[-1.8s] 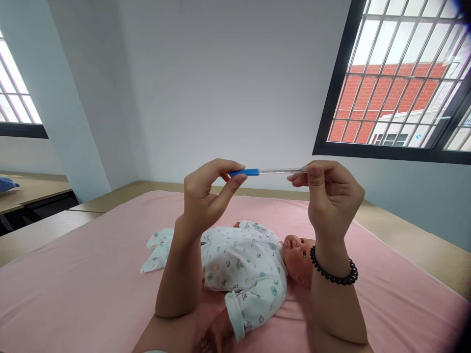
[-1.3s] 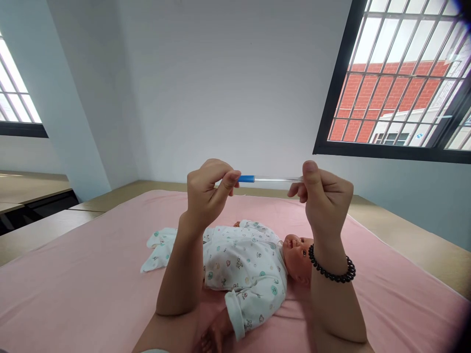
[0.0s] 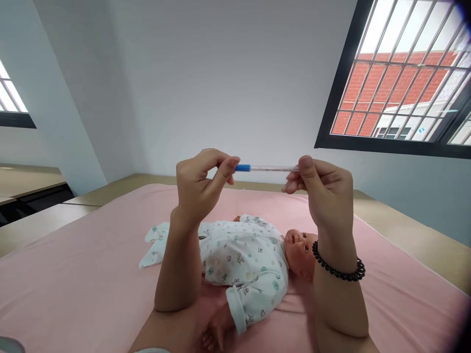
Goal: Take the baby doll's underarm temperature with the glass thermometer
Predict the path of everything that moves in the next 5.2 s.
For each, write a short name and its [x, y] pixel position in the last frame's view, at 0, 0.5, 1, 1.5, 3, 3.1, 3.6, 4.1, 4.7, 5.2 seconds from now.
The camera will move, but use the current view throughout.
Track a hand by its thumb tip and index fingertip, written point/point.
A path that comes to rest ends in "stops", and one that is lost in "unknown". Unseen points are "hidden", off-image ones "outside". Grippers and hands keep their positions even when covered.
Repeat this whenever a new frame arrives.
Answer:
glass thermometer with blue end: [261, 169] [256, 163] [258, 157] [258, 155] [263, 161] [263, 161] [259, 162] stops
left hand: [241, 160]/[238, 176] [240, 160]/[243, 162] [241, 160]/[240, 153] [239, 159]/[238, 150] [242, 167]/[242, 156] [242, 166]/[242, 156] [237, 164]/[238, 162] [238, 165]/[239, 157] [240, 163]/[241, 159] [239, 160]/[237, 167]
right hand: [300, 161]/[290, 178] [287, 167]/[284, 176] [290, 165]/[293, 159] [298, 168]/[310, 162] [300, 166]/[305, 157] [300, 166]/[303, 158] [296, 168]/[298, 164] [297, 168]/[300, 160] [296, 169]/[300, 161] [294, 170]/[297, 166]

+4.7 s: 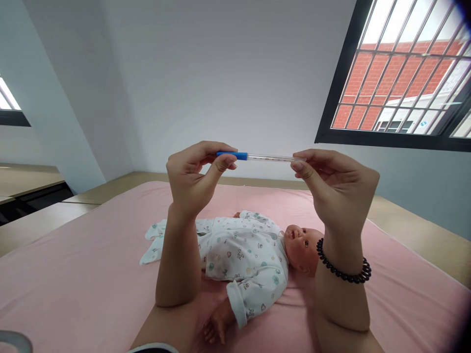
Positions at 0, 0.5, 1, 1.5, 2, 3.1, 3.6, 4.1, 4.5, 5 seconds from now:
glass thermometer with blue end: [258, 157] [257, 159] [304, 140] [281, 211] [279, 217] [273, 219] stops
left hand: [237, 158]/[238, 153] [236, 155]/[235, 162] [243, 158]/[239, 155] [232, 152]/[228, 158] [234, 158]/[229, 164] [255, 234]/[257, 229] [253, 236]/[256, 232] [254, 234]/[256, 231] [254, 236]/[256, 232] [252, 238]/[255, 233]
right hand: [296, 163]/[300, 155] [294, 164]/[296, 161] [329, 151]/[333, 146] [293, 206]/[295, 205] [291, 205]/[290, 198] [283, 234]/[281, 235] [284, 233]/[283, 235] [279, 235]/[278, 237] [276, 236]/[274, 238] [269, 235]/[271, 240]

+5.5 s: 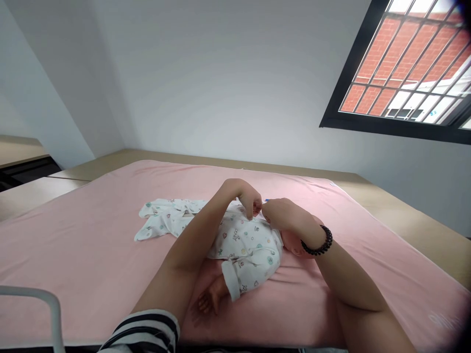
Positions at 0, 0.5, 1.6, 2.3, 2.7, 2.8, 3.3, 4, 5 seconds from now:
left hand: [249, 221]/[251, 216] [249, 217]/[251, 215] [250, 223]/[264, 222] [251, 223]/[260, 220] [249, 216]/[252, 213] [249, 216]/[252, 214] [248, 220]/[253, 213] [247, 217]/[252, 214] [232, 220]/[232, 213]
right hand: [271, 220]/[272, 224] [278, 226]/[279, 223] [278, 228]/[281, 227] [278, 234]/[282, 228] [273, 237]/[276, 230] [274, 236]/[278, 230] [273, 237]/[281, 228] [275, 234]/[271, 230] [273, 232]/[268, 227]

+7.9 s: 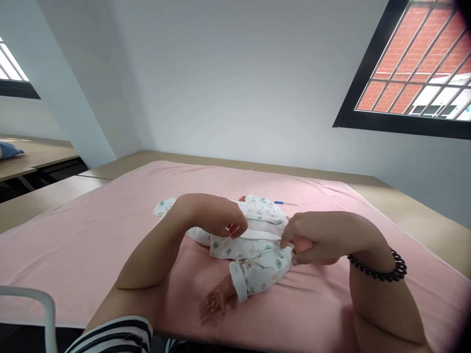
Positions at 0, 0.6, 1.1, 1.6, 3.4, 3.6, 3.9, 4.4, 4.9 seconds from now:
glass thermometer with blue end: [286, 203] [286, 203] [286, 203] [286, 203] [286, 203] [288, 202] [290, 198] [306, 197] [299, 204]
left hand: [223, 229]/[229, 240] [219, 249]/[225, 262] unknown
right hand: [298, 260]/[294, 259] [297, 288]/[293, 275] [301, 296]/[290, 276] [291, 249]/[282, 242] unknown

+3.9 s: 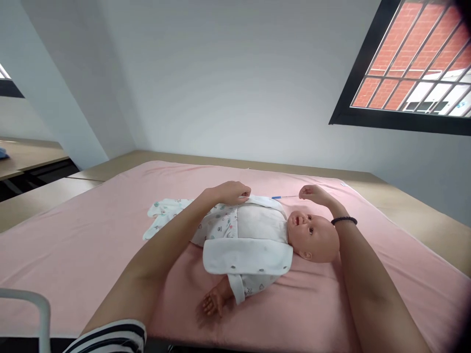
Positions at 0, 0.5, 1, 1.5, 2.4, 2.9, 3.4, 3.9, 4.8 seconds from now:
glass thermometer with blue end: [286, 197] [295, 198] [290, 205] [273, 204] hidden hidden hidden hidden hidden
left hand: [245, 199]/[241, 201] [247, 195]/[248, 192] [243, 189]/[240, 191] [239, 189]/[242, 193] [239, 191]/[242, 196] [239, 187]/[242, 201] [236, 186]/[239, 204] [236, 189]/[238, 201] unknown
right hand: [302, 198]/[302, 197] [304, 190]/[306, 189] [291, 206]/[290, 205] [284, 210]/[282, 206] [272, 212]/[280, 205] [270, 198]/[264, 192] [271, 205]/[274, 203] [241, 220]/[253, 214] [244, 213]/[244, 214]

